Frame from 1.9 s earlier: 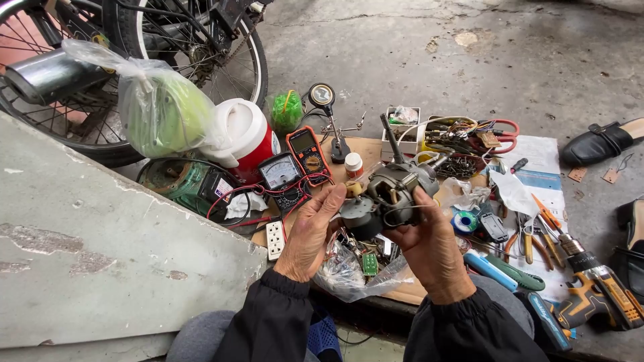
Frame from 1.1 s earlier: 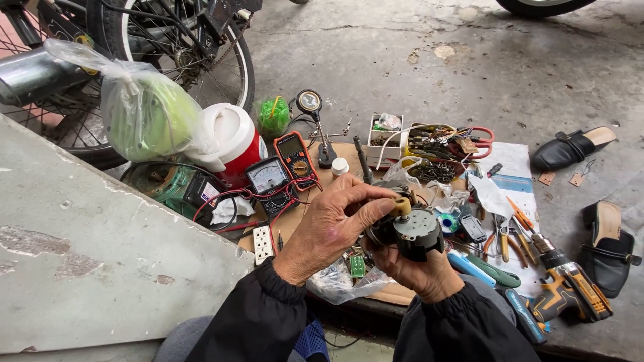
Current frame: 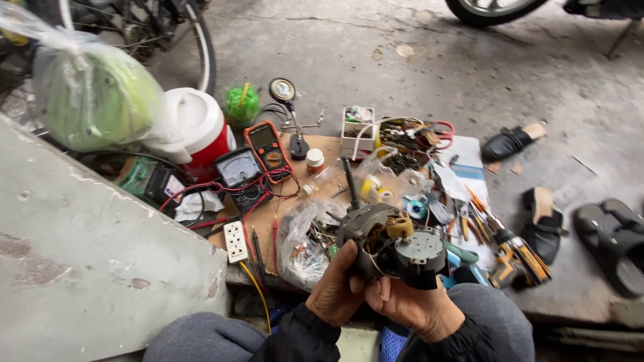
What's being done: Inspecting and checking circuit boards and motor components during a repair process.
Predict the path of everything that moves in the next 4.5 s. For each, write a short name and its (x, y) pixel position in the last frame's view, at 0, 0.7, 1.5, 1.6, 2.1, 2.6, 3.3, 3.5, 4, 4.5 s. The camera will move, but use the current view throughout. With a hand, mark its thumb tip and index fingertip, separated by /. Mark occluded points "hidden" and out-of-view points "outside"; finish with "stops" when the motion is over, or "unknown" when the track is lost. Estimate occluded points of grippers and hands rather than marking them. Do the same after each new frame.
grey metal fan motor assembly: (384, 240) (359, 272) (386, 271) (388, 270) (389, 272) (390, 270) (387, 271) stops
left hand: (353, 242)/(390, 239) (344, 265)/(339, 248) (383, 251)/(361, 243) (387, 251)/(367, 243) (387, 253)/(358, 253) (392, 252)/(373, 246) (386, 252)/(362, 247) (384, 253)/(355, 254) (384, 255)/(375, 255) (382, 255)/(348, 255)
right hand: (403, 241)/(367, 246) (417, 268)/(406, 251) (428, 277)/(426, 275) (431, 279)/(429, 278) (443, 276)/(431, 272) (423, 279)/(417, 277) (428, 291)/(423, 279) (427, 290)/(422, 280) (425, 290)/(419, 283) (421, 292)/(417, 285)

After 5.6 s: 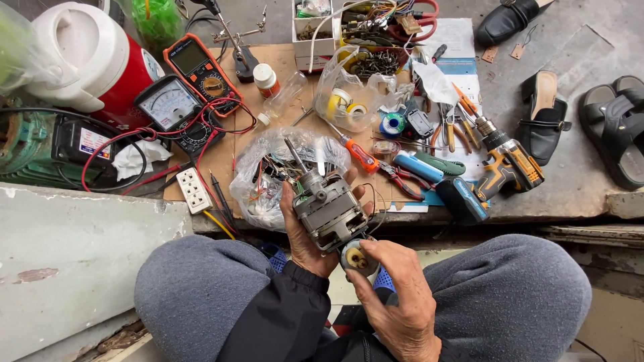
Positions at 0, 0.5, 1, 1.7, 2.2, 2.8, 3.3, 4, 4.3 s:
grey metal fan motor assembly: (328, 209) (329, 212) (329, 212) (333, 212) (345, 218) (342, 216) stops
left hand: (284, 185)/(340, 170) (286, 186)/(337, 173) (287, 185)/(337, 172) (289, 184)/(334, 174) (312, 190)/(344, 185) (302, 186)/(321, 178) (300, 187)/(326, 181) (295, 189)/(316, 182) (297, 191)/(316, 185)
right hand: (350, 271)/(367, 247) (352, 267)/(363, 245) (354, 268)/(366, 249) (386, 259)/(389, 231) (375, 252)/(363, 240) (414, 236)/(389, 228) (382, 240)/(379, 228) (378, 235)/(376, 229) (379, 235)/(376, 229)

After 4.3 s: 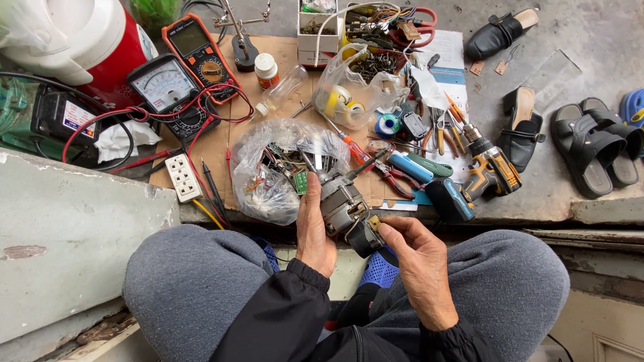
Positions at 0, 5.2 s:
right hand: (381, 227)/(378, 221) (393, 70)/(391, 72)

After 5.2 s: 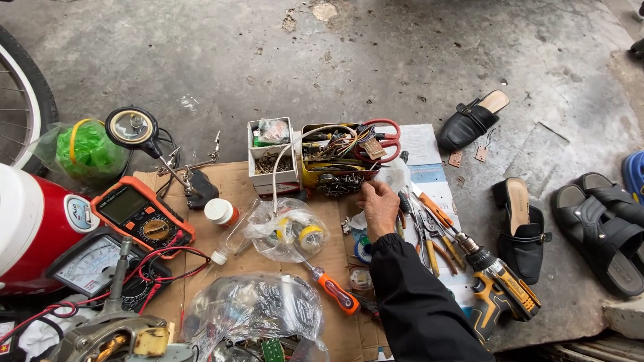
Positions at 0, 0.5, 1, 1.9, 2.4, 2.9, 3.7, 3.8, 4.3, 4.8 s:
small metal screw: (363, 184) (363, 194) (372, 207) (348, 299) outside outside outside outside outside outside
right hand: (364, 184)/(363, 183) (372, 192)/(371, 191) (382, 209)/(378, 203) (405, 288)/(399, 269) outside outside outside outside outside outside

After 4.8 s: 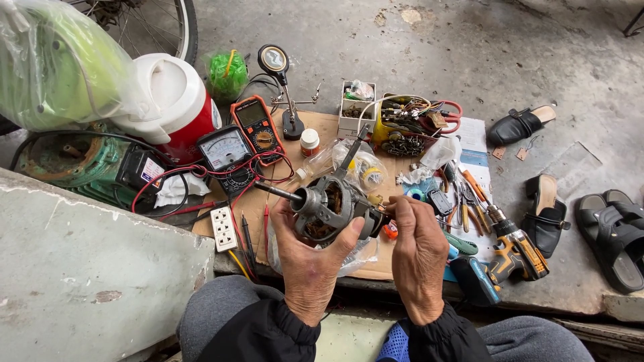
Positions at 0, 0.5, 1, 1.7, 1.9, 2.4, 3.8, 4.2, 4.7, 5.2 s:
grey metal fan motor assembly: (328, 209) (332, 213) (325, 225) (325, 229) (324, 233) (332, 229) (295, 238) stops
yellow and black cordless drill: (516, 249) (516, 249) (516, 249) (516, 244) (516, 248) (514, 254) (459, 315) (456, 316) (451, 315) (454, 320)
left hand: (360, 222)/(307, 196) (360, 228)/(304, 200) (339, 235)/(294, 211) (298, 221)/(305, 209) (305, 228)/(305, 220) (312, 227)/(316, 217) (285, 242)/(253, 239) (287, 244)/(255, 238) (285, 244)/(254, 244) (299, 247)/(251, 237)
right hand: (403, 205)/(387, 206) (387, 212)/(388, 208) (381, 220)/(384, 228) (515, 257)/(527, 261) (502, 253)/(516, 270) (500, 289)/(484, 259) (431, 331)/(422, 304) (426, 332)/(420, 305) (421, 330)/(410, 315) (418, 332)/(414, 321)

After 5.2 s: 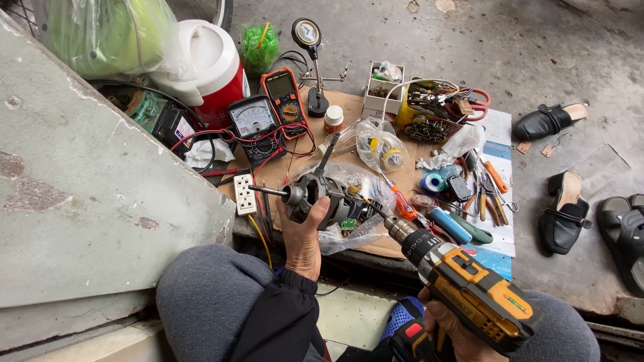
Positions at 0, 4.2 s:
grey metal fan motor assembly: (317, 199) (345, 212)
left hand: (326, 204)/(277, 197) (313, 188)/(336, 195)

